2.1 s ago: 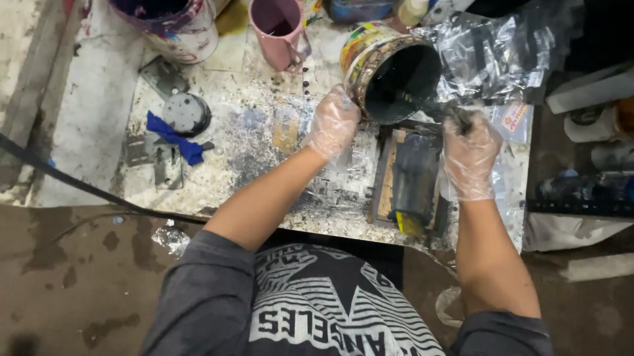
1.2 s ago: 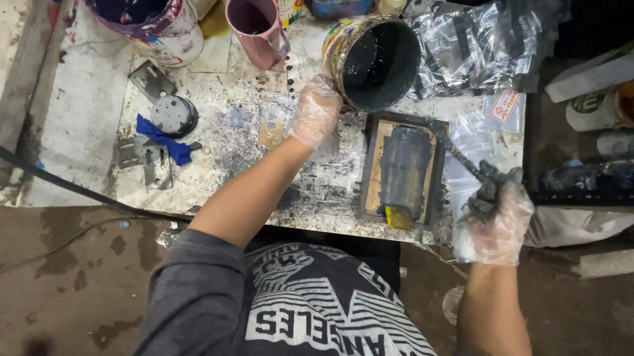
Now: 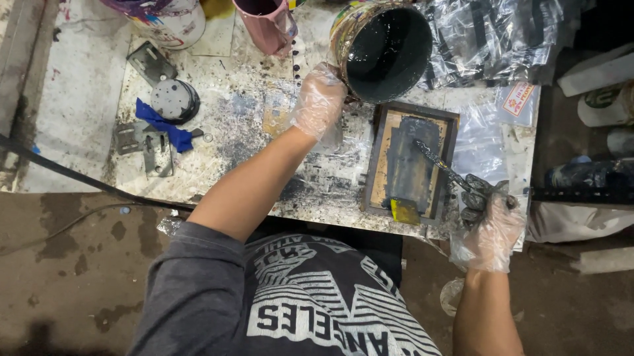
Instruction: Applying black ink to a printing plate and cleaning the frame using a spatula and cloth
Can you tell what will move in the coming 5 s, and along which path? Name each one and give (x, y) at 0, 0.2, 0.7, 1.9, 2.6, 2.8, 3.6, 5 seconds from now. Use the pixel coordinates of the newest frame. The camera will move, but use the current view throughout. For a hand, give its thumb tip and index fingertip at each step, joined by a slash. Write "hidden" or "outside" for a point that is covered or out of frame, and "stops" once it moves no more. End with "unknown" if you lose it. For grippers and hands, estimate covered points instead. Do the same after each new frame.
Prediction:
paint-stained bucket of black ink: (382, 52) (383, 53) (384, 54) (380, 56) (377, 59) (380, 60) (380, 59) (373, 18)
left hand: (336, 88)/(335, 97) (337, 89)/(336, 97) (338, 89)/(337, 96) (334, 89)/(336, 95) (339, 89)/(337, 89) (340, 89)/(339, 87) (342, 88)/(342, 88) (332, 57)/(332, 60)
right hand: (494, 189)/(492, 198) (449, 219)/(489, 207) (490, 195)/(490, 199) (495, 196)/(494, 195) (479, 196)/(478, 203) (471, 200)/(473, 209) (463, 202)/(467, 210) (426, 178)/(421, 157)

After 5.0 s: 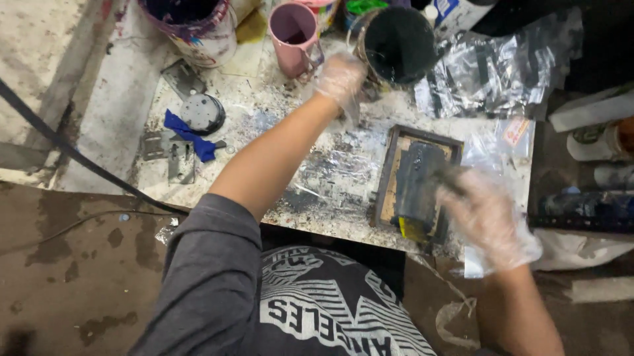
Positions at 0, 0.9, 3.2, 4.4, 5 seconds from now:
paint-stained bucket of black ink: (395, 49) (374, 88) stops
small yellow squeegee: (413, 228) (409, 221) (414, 212) (410, 180) (410, 224)
left hand: (346, 81)/(346, 84) (336, 128)/(334, 118) (364, 208)/(373, 191) (372, 206)/(374, 200) (377, 207)/(380, 190)
right hand: (438, 192)/(432, 173) (419, 237)/(420, 231) (428, 216)/(426, 212) (431, 198)/(432, 200) (434, 221)/(435, 216)

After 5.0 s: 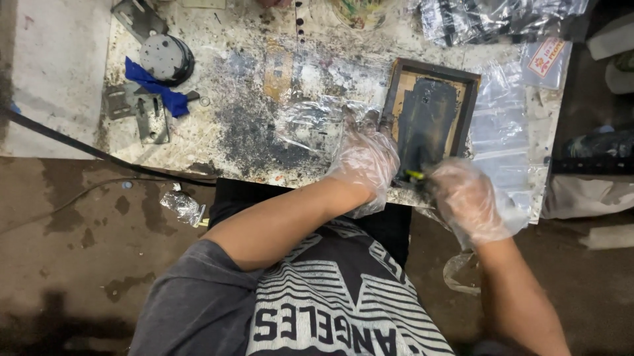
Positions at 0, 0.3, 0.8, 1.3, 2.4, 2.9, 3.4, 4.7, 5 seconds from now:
wooden screen-printing frame: (429, 124) (429, 122) (430, 119) (429, 119) (425, 125) (427, 126) (426, 126) (528, 108) (456, 120)
small yellow squeegee: (415, 175) (423, 105) (423, 136) (416, 128) (418, 179) (418, 179) (418, 179) (518, 194) (448, 191)
left hand: (379, 159)/(382, 140) (385, 158)/(386, 140) (389, 159)/(388, 140) (382, 160)/(383, 140) (377, 159)/(381, 149) (325, 137)/(345, 108) (264, 107)/(293, 101) (243, 117)/(291, 113) (239, 114)/(277, 97)
right hand: (441, 171)/(443, 165) (435, 113)/(437, 112) (445, 129)/(446, 122) (435, 133)/(436, 130) (426, 216)/(436, 189) (448, 168)/(462, 173) (448, 174)/(460, 178) (517, 186)/(523, 175) (468, 177)/(477, 179)

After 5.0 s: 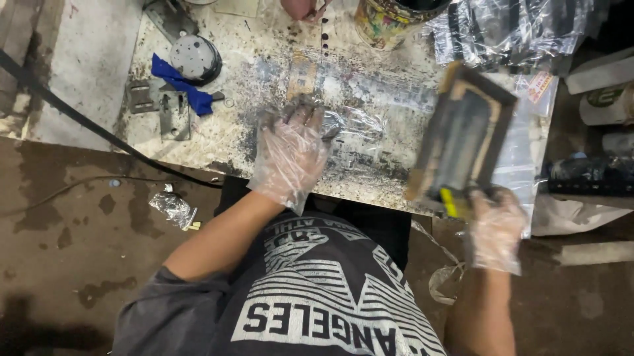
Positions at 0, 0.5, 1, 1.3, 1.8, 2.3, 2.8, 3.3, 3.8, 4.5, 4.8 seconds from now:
wooden screen-printing frame: (462, 138) (389, 144) (388, 144) (388, 144) (387, 145) (386, 145) (386, 145) (389, 148) (388, 147) (387, 142) (389, 141)
small yellow squeegee: (453, 203) (381, 196) (381, 196) (381, 196) (381, 196) (381, 196) (381, 196) (381, 196) (398, 156) (391, 118) (382, 129)
left hand: (272, 116)/(309, 103) (350, 172)/(340, 166) (350, 181)/(338, 179) (345, 178)/(337, 178) (339, 188)/(329, 190) (340, 194)/(335, 183) (340, 190)/(336, 181) (342, 186)/(346, 152) (334, 174)/(341, 153) (345, 165)/(347, 149) (346, 170)/(347, 154)
right hand: (471, 190)/(478, 193) (409, 191)/(417, 197) (403, 184)/(414, 194) (405, 184)/(416, 193) (403, 188)/(414, 196) (404, 192)/(416, 196) (405, 190)/(415, 197) (395, 206)/(405, 194) (400, 172)/(405, 165) (403, 134)/(401, 132) (393, 140)/(391, 141)

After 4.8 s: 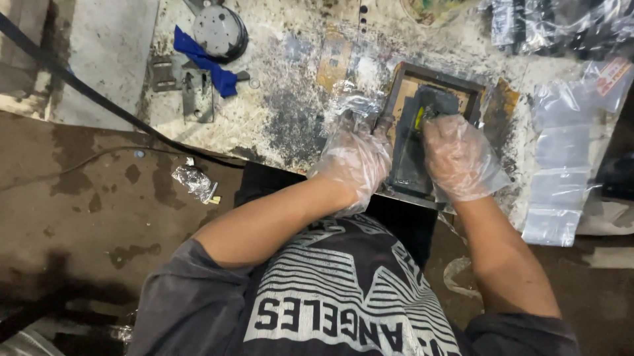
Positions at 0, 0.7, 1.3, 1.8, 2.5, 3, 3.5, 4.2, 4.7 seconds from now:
small yellow squeegee: (420, 119) (406, 179) (409, 156) (421, 123) (403, 181) (421, 120) (422, 122) (426, 127) (418, 150)
left hand: (377, 163)/(379, 145) (381, 159)/(381, 141) (383, 168)/(381, 155) (383, 168)/(378, 155) (376, 171)/(374, 155) (378, 142)/(367, 136) (381, 147)/(365, 137) (376, 158)/(372, 143) (378, 159)/(381, 143)
right hand: (432, 132)/(429, 133) (428, 196)/(421, 190) (432, 174)/(430, 171) (436, 143)/(434, 141) (425, 192)/(419, 187) (433, 133)/(432, 125) (432, 133)/(432, 123) (434, 145)/(434, 144) (494, 148)/(496, 146)

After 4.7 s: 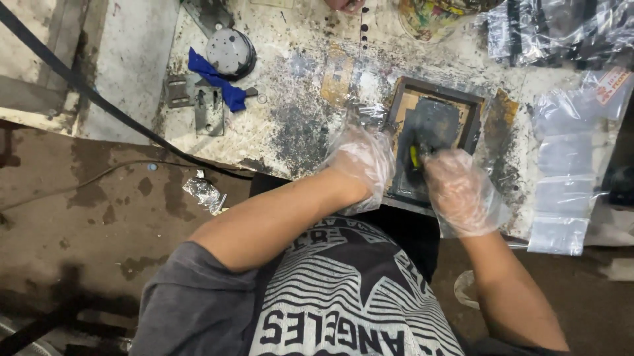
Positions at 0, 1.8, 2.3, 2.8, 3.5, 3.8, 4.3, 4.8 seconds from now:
wooden screen-printing frame: (432, 145) (429, 146) (429, 141) (426, 147) (423, 151) (425, 150) (423, 148) (361, 122)
small yellow squeegee: (415, 156) (405, 171) (400, 195) (410, 201) (410, 201) (410, 201) (403, 199) (351, 176)
left hand: (379, 167)/(382, 152) (379, 167)/(376, 157) (381, 167)/(379, 153) (377, 162)/(373, 150) (365, 190)/(353, 189) (352, 230)/(355, 181) (348, 198)/(346, 186) (300, 165)/(294, 163)
right hand: (489, 154)/(491, 151) (448, 181)/(435, 175) (412, 214)/(412, 211) (409, 241)/(426, 210) (510, 236)/(511, 214) (511, 243)/(510, 220) (524, 226)/(526, 222) (467, 203)/(463, 187)

